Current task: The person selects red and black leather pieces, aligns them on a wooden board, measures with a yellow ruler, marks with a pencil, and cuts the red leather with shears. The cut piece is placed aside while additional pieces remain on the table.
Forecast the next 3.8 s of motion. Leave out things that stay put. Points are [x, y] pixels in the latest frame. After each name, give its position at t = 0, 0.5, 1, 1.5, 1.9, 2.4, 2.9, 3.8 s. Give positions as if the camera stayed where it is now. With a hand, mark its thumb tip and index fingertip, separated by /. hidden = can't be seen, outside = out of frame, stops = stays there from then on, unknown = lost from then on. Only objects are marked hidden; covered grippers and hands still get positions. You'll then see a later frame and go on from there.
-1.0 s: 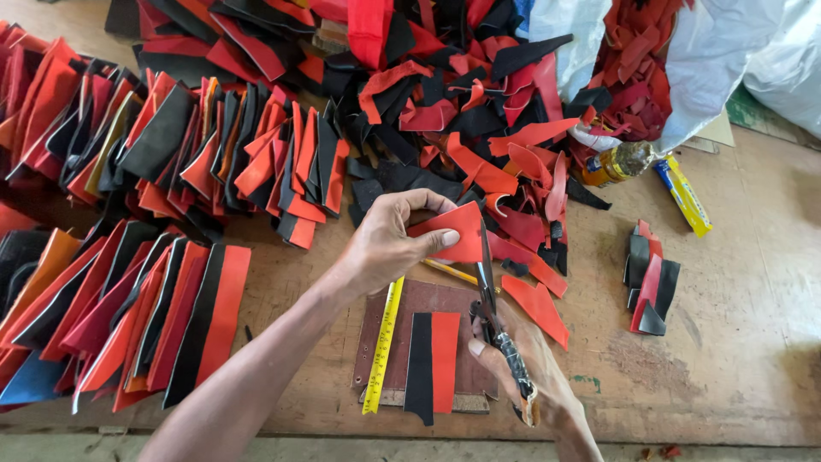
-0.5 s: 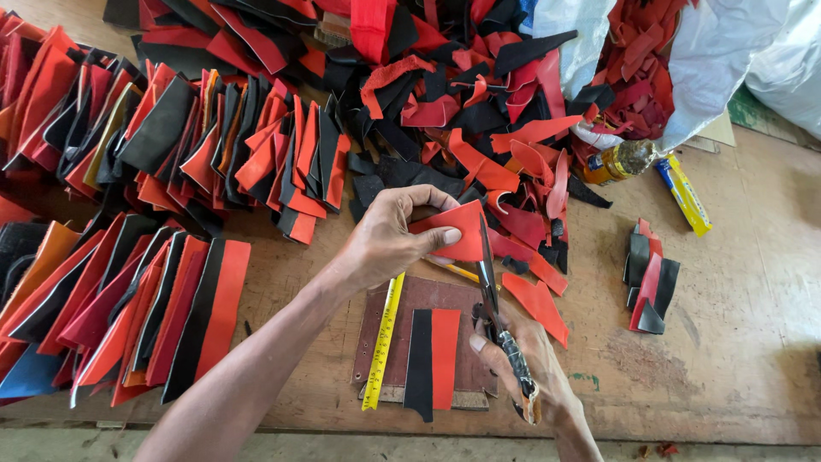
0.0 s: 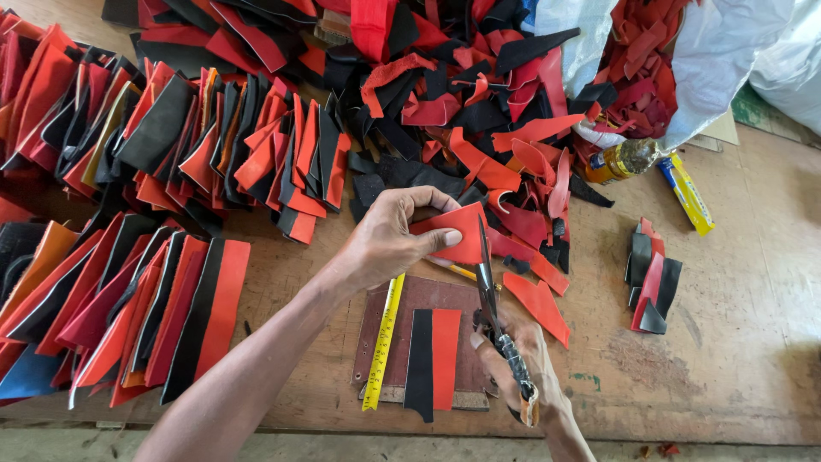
metal shears with wrapped handles: [491, 312] [490, 312] [490, 313] [486, 313] [485, 312] [504, 280] stops
small red leather piece: [458, 232] [459, 234] [461, 247] [459, 250] [458, 257] [441, 248] [441, 298] [489, 291]
black leather strip: [419, 364] [419, 364] [419, 364] [419, 364] [419, 364] [419, 364] [419, 364] [568, 339]
red leather strip: [445, 358] [445, 358] [445, 358] [445, 358] [445, 358] [445, 358] [445, 358] [566, 329]
left hand: [461, 239]/[463, 219] [460, 237]/[467, 227] [463, 248]/[471, 233] [461, 249]/[466, 236] [462, 255]/[471, 244] [455, 260]/[455, 239] [430, 318]/[449, 295] [501, 314]/[516, 294]
right hand: [477, 338]/[484, 321] [469, 337]/[475, 339] [469, 326]/[473, 329] [467, 329]/[466, 325] [466, 322]/[471, 318] [482, 312]/[516, 315] [475, 361]/[486, 329] [590, 361]/[592, 338]

